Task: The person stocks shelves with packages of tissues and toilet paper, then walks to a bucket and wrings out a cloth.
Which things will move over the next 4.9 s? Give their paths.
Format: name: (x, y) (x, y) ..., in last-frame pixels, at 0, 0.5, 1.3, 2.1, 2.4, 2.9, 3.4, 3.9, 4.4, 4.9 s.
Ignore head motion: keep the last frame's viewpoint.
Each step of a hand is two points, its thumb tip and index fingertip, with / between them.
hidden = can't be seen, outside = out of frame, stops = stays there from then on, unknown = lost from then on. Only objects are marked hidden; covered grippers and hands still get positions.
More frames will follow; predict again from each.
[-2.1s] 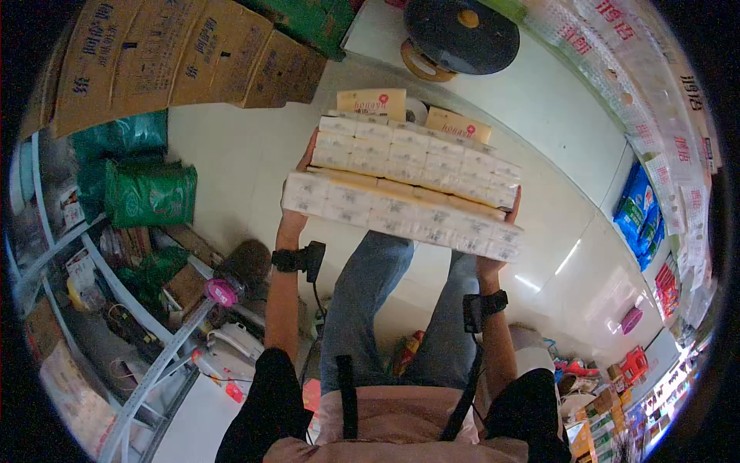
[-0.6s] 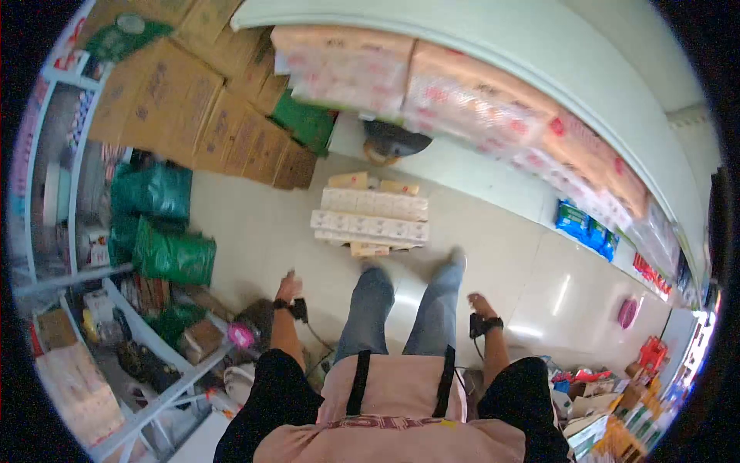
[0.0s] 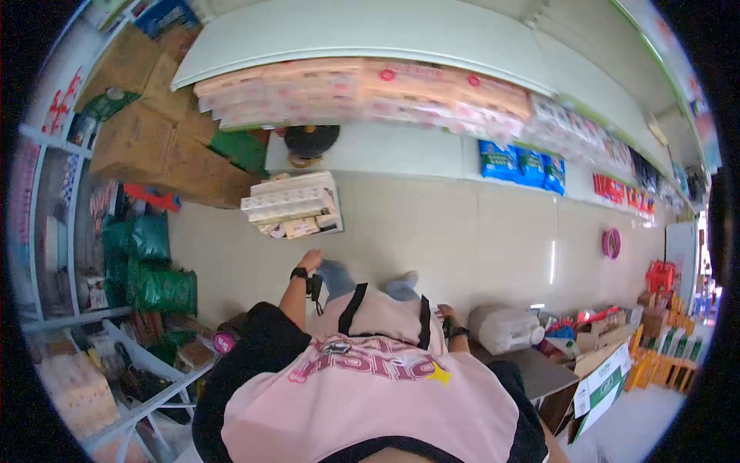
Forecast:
long white and yellow tissue pack: hidden (655, 132) (655, 132) (655, 132) (655, 132) (671, 152) (670, 220) (653, 244) (615, 266) (579, 230)
left hand: (322, 253)/(319, 258) (463, 262)/(460, 259) (541, 214)/(533, 211) (675, 170)/(675, 165) (664, 133)/(664, 118) (671, 151)/(675, 141) (669, 225)/(672, 213) (659, 250)/(660, 242) (618, 283)/(614, 282) (572, 322)/(558, 330)
right hand: (437, 307)/(435, 305) (485, 336)/(483, 334) (569, 306)/(567, 307) (619, 270)/(615, 270) (633, 238)/(628, 236) (658, 208)/(655, 204) (677, 226)/(681, 213) (656, 251)/(659, 234) (622, 264)/(618, 254) (581, 238)/(582, 224)

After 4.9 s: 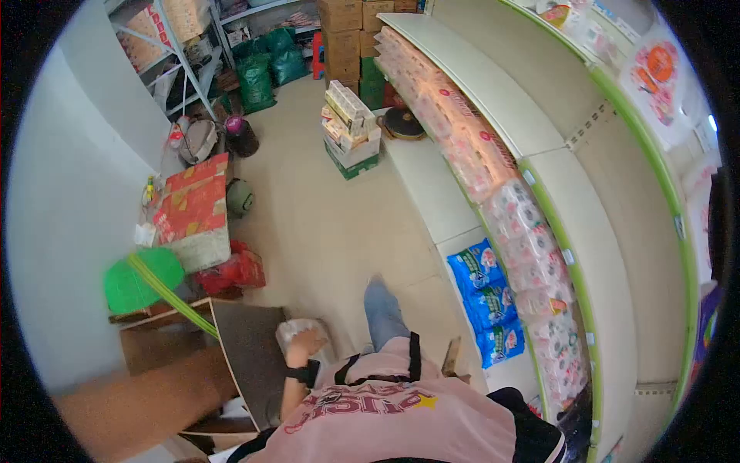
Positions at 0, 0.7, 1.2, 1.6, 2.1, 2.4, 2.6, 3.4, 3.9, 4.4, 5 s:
long white and yellow tissue pack: (452, 359) (400, 183) (368, 206) (359, 135) (374, 103) (365, 85) (360, 81) (355, 95) stops
left hand: (327, 341)/(314, 331) (288, 197)/(280, 198) (241, 140)/(235, 140) (280, 96)/(277, 98) (296, 80)/(295, 81) (317, 66)/(318, 67) (327, 71)/(333, 68) (330, 92)/(339, 89) (330, 90)/(339, 86) (298, 94)/(302, 95) (292, 110)/(292, 114)
right hand: (443, 357)/(459, 354) (398, 190)/(409, 177) (370, 207)/(382, 214) (348, 127)/(363, 134) (366, 101)/(383, 99) (357, 81)/(373, 77) (354, 79)/(367, 73) (352, 92)/(362, 88) (352, 93)/(363, 88) (352, 90)/(365, 88) (346, 147)/(354, 152)

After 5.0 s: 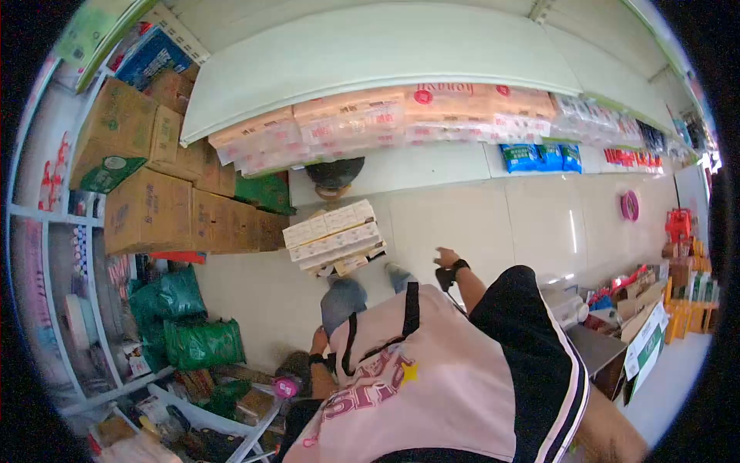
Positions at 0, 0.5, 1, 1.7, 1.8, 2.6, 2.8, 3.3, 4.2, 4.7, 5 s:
left hand: (326, 325)/(325, 323) (304, 295)/(304, 291) (313, 325)/(314, 323) (369, 328)/(368, 327) (388, 329)/(387, 327) (432, 308)/(427, 308) (470, 271)/(463, 272) (529, 226)/(521, 226) (580, 221)/(574, 221) (623, 158)/(618, 160) (619, 136)/(615, 142)
right hand: (434, 259)/(436, 250) (432, 324)/(432, 323) (412, 368)/(413, 366) (453, 371)/(452, 368) (463, 372)/(462, 369) (480, 365)/(479, 363) (501, 352)/(499, 350) (551, 315)/(547, 315) (619, 268)/(616, 271) (646, 182)/(642, 181) (642, 158)/(639, 159)

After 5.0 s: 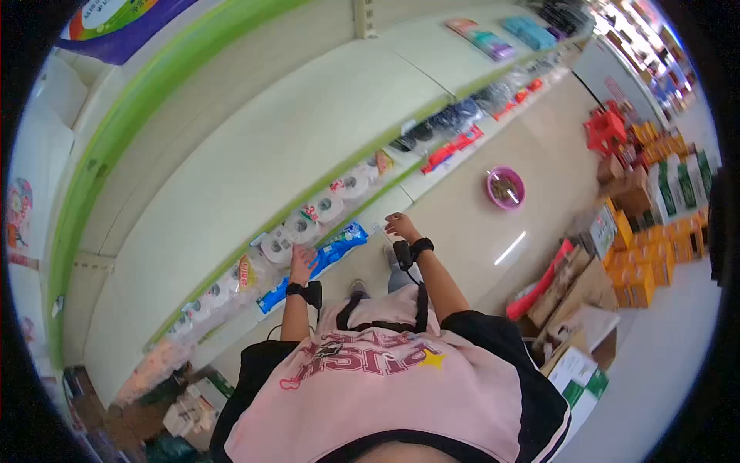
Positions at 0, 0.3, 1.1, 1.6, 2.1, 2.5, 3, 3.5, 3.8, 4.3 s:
clear pack of toilet rolls: (321, 211) (322, 215) (368, 211) (431, 299) (451, 294) (440, 308) (360, 370) (279, 392) (240, 384) (220, 358)
left hand: (293, 245)/(306, 245) (283, 250)/(295, 249) (318, 265)/(326, 267) (367, 318)/(372, 320) (392, 319)/(397, 320) (398, 342)/(401, 342) (334, 403)/(340, 401) (268, 413)/(272, 413) (242, 404)/(245, 405) (222, 366)/(224, 367)
right hand: (387, 217)/(385, 219) (377, 179)/(379, 189) (424, 199)/(426, 208) (476, 265)/(478, 275) (494, 277)/(492, 285) (480, 276)/(481, 284) (380, 327)/(387, 333) (291, 351)/(296, 357) (249, 351)/(255, 356) (234, 335)/(236, 340)

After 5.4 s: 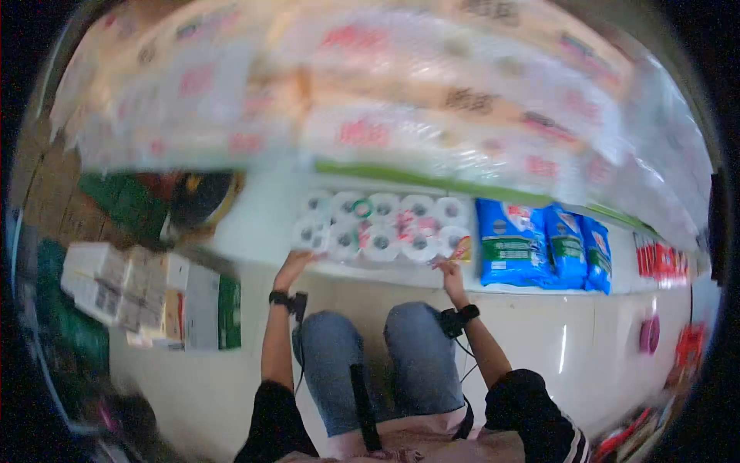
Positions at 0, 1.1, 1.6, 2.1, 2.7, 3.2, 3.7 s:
clear pack of toilet rolls: (383, 227) (440, 245) stops
clear pack of toilet rolls: (659, 150) (665, 143) (672, 177) (683, 191) (656, 234) (583, 309) (482, 332)
left hand: (314, 254)/(321, 254) (471, 411)/(502, 376) (575, 352)/(582, 280) unknown

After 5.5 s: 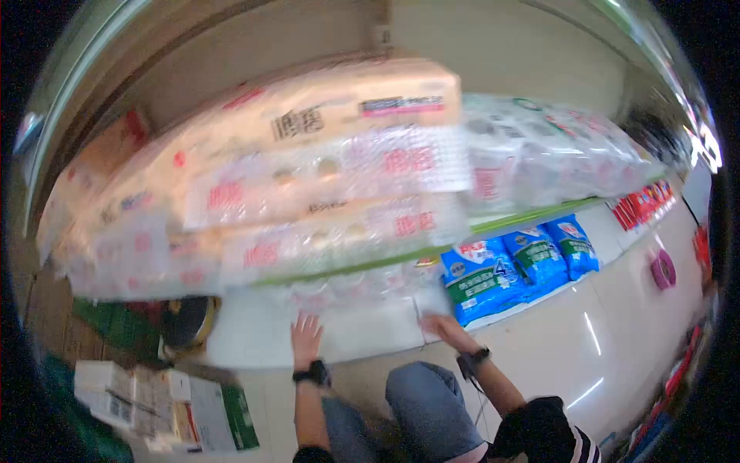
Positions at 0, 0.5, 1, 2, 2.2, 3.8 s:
clear pack of toilet rolls: (549, 154) (549, 154) (555, 155) (597, 242) (594, 289) (352, 262)
left hand: (291, 323)/(303, 311) (388, 333)/(407, 325) (382, 402)/(399, 396) (557, 325)/(497, 281) (542, 379)/(481, 323) (275, 281)/(271, 272)
right hand: (435, 318)/(428, 316) (610, 195)/(625, 189) (590, 193)/(591, 193) (655, 252)/(630, 232) (665, 269)/(647, 250) (420, 286)/(416, 279)

